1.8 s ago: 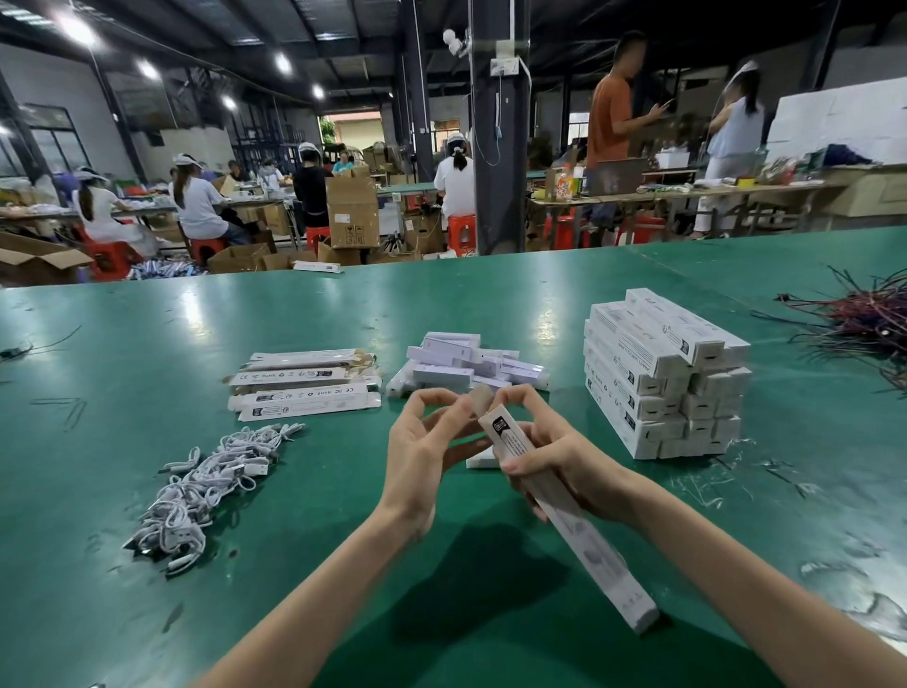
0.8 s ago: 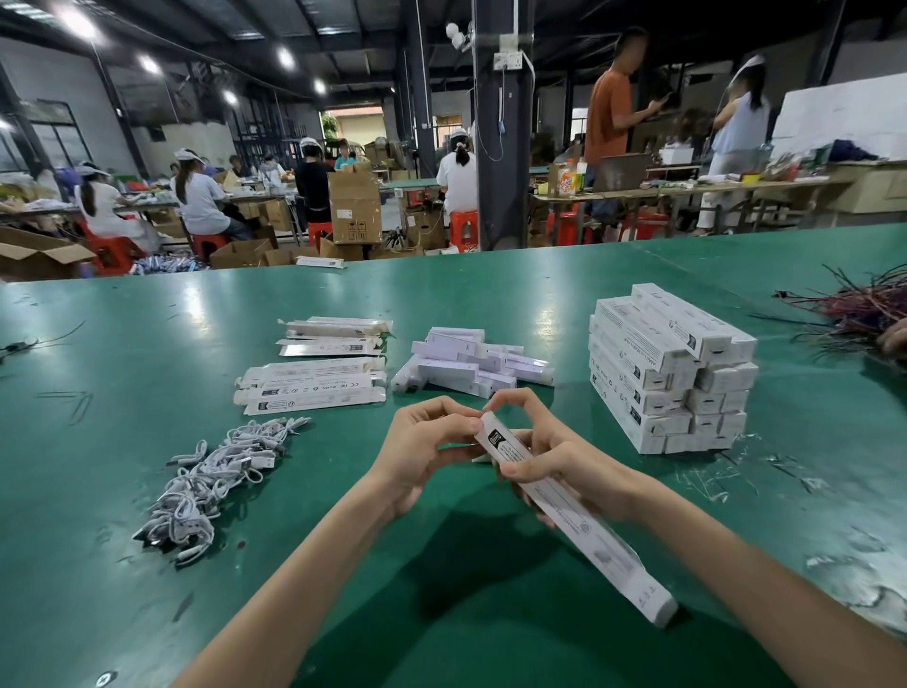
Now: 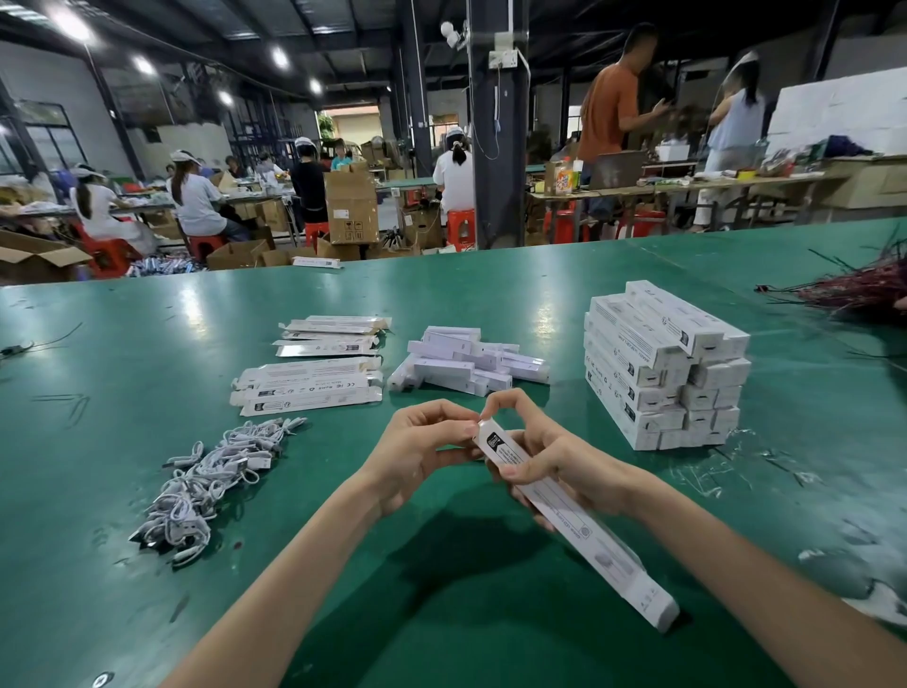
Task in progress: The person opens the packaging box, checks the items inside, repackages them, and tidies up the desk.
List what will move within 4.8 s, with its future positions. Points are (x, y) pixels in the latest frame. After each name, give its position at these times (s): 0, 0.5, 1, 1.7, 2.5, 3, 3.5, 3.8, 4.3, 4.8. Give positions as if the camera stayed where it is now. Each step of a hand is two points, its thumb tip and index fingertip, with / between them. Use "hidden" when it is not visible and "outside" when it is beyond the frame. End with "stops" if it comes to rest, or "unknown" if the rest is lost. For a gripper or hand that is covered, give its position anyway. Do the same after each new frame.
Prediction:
long white printed packaging box: (574, 522) (573, 519) (569, 523) (521, 475) (440, 397) (445, 399) (424, 429) (437, 425) (459, 424) (463, 441)
pale lavender rectangular product: (481, 452) (481, 452) (481, 452) (501, 415) (530, 360) (530, 372) (495, 404) (488, 402) hidden hidden
left hand: (478, 431)/(480, 430) (474, 427)/(484, 425) (486, 427)/(484, 428) (552, 483)/(552, 451) (462, 390)/(454, 404) (463, 395)/(464, 393) (485, 413)/(479, 400) (486, 404)/(484, 394) (459, 382)/(493, 371) (450, 376)/(475, 370)
right hand: (502, 480)/(488, 421) (501, 477)/(485, 420) (498, 477)/(474, 408) (510, 396)/(487, 424) (553, 377)/(545, 348) (537, 388)/(533, 360) (525, 409)/(492, 398) (493, 414)/(493, 378) (486, 408)/(484, 364) (469, 420)/(459, 368)

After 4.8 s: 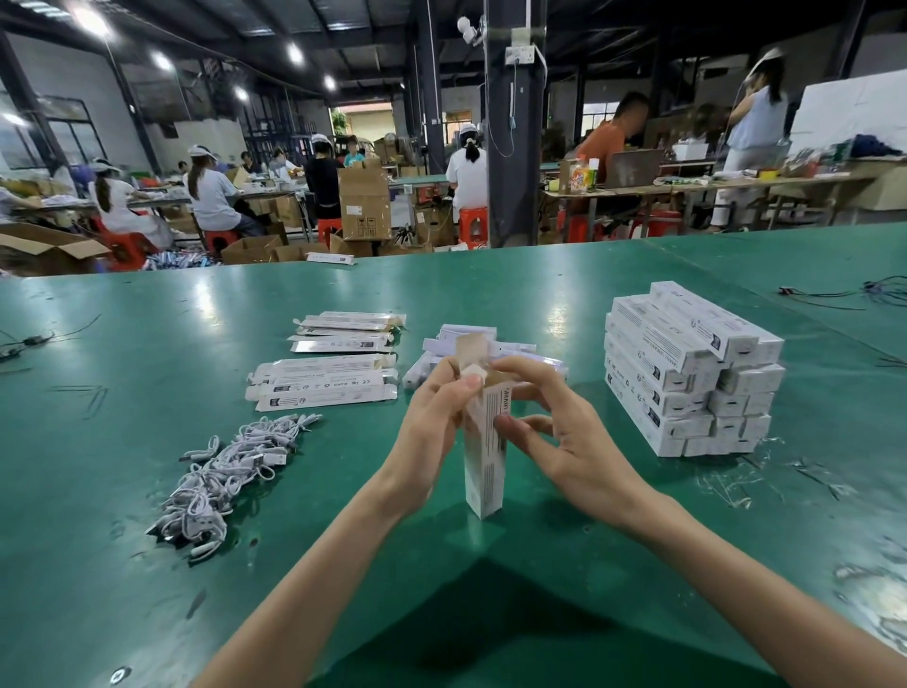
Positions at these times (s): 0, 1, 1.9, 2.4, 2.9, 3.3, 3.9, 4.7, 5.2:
long white printed packaging box: (486, 443) (515, 426) (544, 406) (552, 394) (542, 402) (534, 410) (538, 415) (509, 444) (513, 443)
small coiled white cable: hidden (290, 425) (454, 403) (471, 397) (493, 391) (507, 398) hidden hidden hidden
left hand: (474, 376)/(498, 370) (293, 427)/(300, 399) (468, 397)/(474, 406) (481, 398)/(488, 402) (495, 392)/(498, 382) (493, 399)/(503, 385) (516, 415)/(523, 383) (509, 362)/(498, 344) (508, 382)/(532, 348)
right hand: (492, 421)/(484, 368) (514, 424)/(531, 368) (538, 412)/(549, 356) (542, 413)/(544, 368) (532, 417)/(524, 379) (525, 422)/(512, 386) (525, 427)/(515, 381) (515, 423)/(515, 365) (509, 429)/(510, 370)

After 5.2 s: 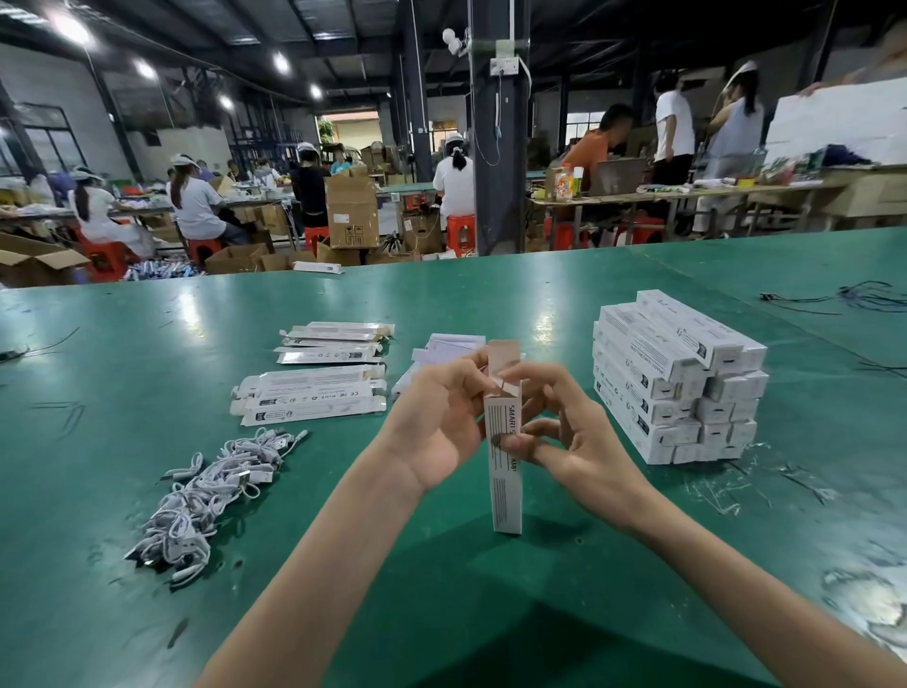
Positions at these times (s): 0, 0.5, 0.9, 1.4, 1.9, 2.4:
long white printed packaging box: (505, 457) (508, 455) (509, 455) (514, 452) (497, 407) (517, 450)
left hand: (499, 395)/(521, 360) (499, 363)/(500, 364) (496, 365)/(501, 362) (507, 387)/(519, 374) (486, 420)/(499, 389) (512, 487)/(537, 468)
right hand: (500, 442)/(500, 383) (502, 429)/(518, 367) (503, 425)/(512, 365) (511, 420)/(521, 374) (542, 387)/(536, 351) (591, 373)/(566, 367)

